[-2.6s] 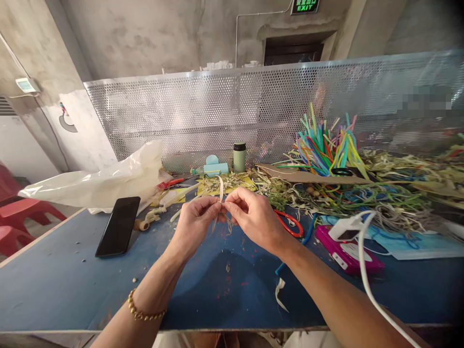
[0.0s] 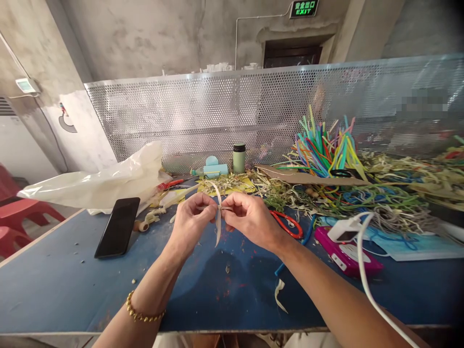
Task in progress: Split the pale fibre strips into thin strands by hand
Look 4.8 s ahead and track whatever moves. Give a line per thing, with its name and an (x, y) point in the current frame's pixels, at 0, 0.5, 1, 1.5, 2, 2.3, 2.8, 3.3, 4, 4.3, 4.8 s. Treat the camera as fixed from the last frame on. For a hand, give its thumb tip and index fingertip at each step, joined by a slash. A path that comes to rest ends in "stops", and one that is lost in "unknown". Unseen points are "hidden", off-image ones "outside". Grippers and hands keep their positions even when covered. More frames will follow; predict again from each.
pale fibre strip: (219, 210) (223, 199) (225, 202) (223, 200) (217, 199) (218, 199) (214, 200) (222, 205) (234, 220) (232, 219) (230, 215)
left hand: (217, 207)/(216, 213) (221, 210)/(228, 200) (226, 204)/(225, 201) (225, 205)/(224, 205) (218, 199)/(215, 204) (219, 200)/(216, 203) (218, 199)/(213, 204) (226, 204)/(225, 212) (239, 216)/(238, 228) (236, 218)/(235, 229) (235, 217)/(236, 223)
right hand: (222, 214)/(222, 216) (224, 201)/(223, 202) (225, 206)/(225, 210) (227, 209)/(223, 215) (224, 212)/(222, 209) (224, 217)/(218, 217) (212, 230)/(210, 223) (227, 196)/(228, 202) (229, 200)/(228, 207) (226, 203)/(231, 209) (230, 196)/(233, 203)

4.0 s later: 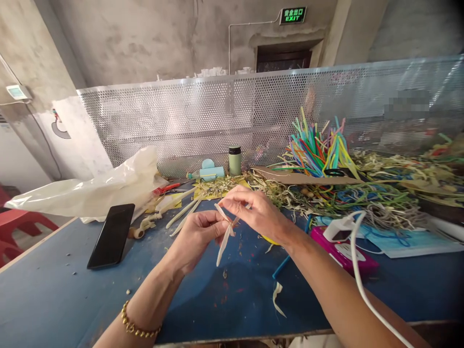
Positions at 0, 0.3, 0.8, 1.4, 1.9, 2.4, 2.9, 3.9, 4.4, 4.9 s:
pale fibre strip: (229, 223) (227, 223) (225, 219) (216, 205) (215, 205) (214, 205) (226, 215) (224, 214) (224, 215) (216, 210)
left hand: (233, 220)/(233, 232) (231, 222)/(231, 232) (230, 221)/(231, 226) (220, 206)/(218, 204) (218, 207)/(217, 205) (218, 206)/(217, 204) (230, 216)/(229, 216) (227, 217)/(227, 215) (228, 218)/(228, 217) (219, 213)/(220, 211)
right hand: (224, 203)/(223, 210) (220, 207)/(226, 212) (224, 200)/(227, 206) (229, 200)/(225, 205) (221, 211)/(220, 218) (223, 210)/(228, 222) (230, 200)/(228, 206) (230, 206)/(225, 207) (232, 203)/(231, 209) (229, 206)/(224, 211)

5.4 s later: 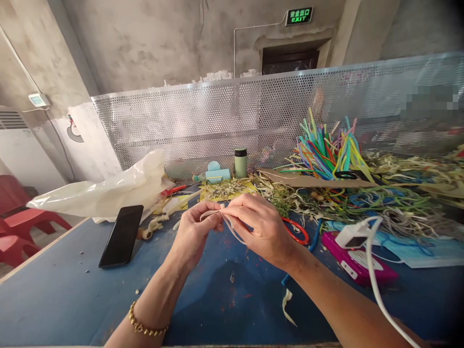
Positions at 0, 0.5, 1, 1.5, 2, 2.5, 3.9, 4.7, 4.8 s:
right hand: (229, 215)/(223, 216) (230, 215)/(220, 213) (239, 214)/(218, 211) (228, 217)/(221, 210) (233, 214)/(219, 215) (230, 213)/(220, 214) (231, 215)/(233, 222) (227, 213)/(233, 222) (229, 210)/(234, 220)

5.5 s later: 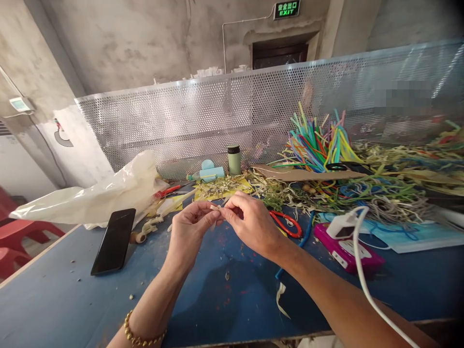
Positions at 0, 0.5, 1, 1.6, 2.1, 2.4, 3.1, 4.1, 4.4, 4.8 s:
left hand: (221, 212)/(217, 210) (209, 204)/(205, 202) (215, 208)/(210, 208) (220, 212)/(217, 213) (218, 209)/(215, 210) (216, 209)/(212, 210) (214, 210)/(212, 209) (223, 222)/(222, 218) (226, 223)/(224, 216) (218, 216)/(217, 211)
right hand: (222, 209)/(226, 218) (218, 211)/(216, 214) (217, 215)/(217, 223) (224, 205)/(225, 210) (222, 205)/(223, 208) (223, 212)/(219, 205) (222, 214)/(214, 218) (220, 218)/(221, 222) (220, 217)/(222, 220) (219, 216)/(220, 213)

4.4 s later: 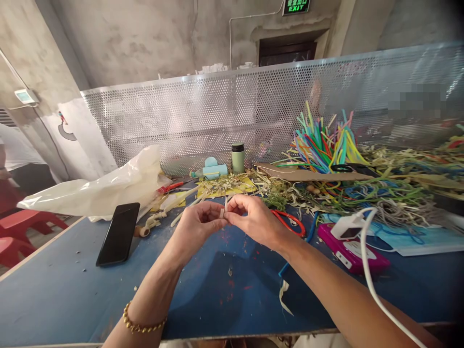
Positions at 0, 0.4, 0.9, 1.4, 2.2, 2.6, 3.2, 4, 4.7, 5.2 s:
left hand: (232, 220)/(229, 213) (223, 213)/(222, 207) (227, 216)/(226, 206) (230, 212)/(221, 197) (228, 211)/(220, 196) (228, 213)/(223, 199) (225, 217)/(224, 200) (231, 221)/(225, 208) (235, 218)/(224, 220) (236, 217)/(226, 217)
right hand: (226, 214)/(227, 217) (225, 212)/(225, 210) (222, 217)/(220, 215) (220, 211)/(220, 212) (227, 214)/(232, 218) (228, 216)/(232, 219) (224, 213)/(229, 219) (227, 216)/(224, 219) (225, 214)/(230, 214) (228, 201)/(236, 213)

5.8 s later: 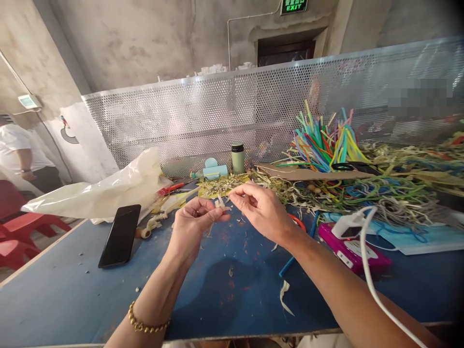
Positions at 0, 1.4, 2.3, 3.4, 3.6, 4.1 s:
pale fibre strip: (220, 204) (217, 202) (213, 201) (232, 216) (232, 216) (228, 217)
left hand: (225, 208)/(215, 211) (218, 203)/(211, 203) (212, 201)/(206, 202) (231, 215)/(227, 218) (230, 215)/(227, 219) (225, 211)/(222, 215)
right hand: (231, 195)/(231, 202) (222, 207)/(221, 211) (222, 222)/(229, 227) (228, 200)/(233, 206) (228, 198)/(234, 207) (226, 201)/(230, 208)

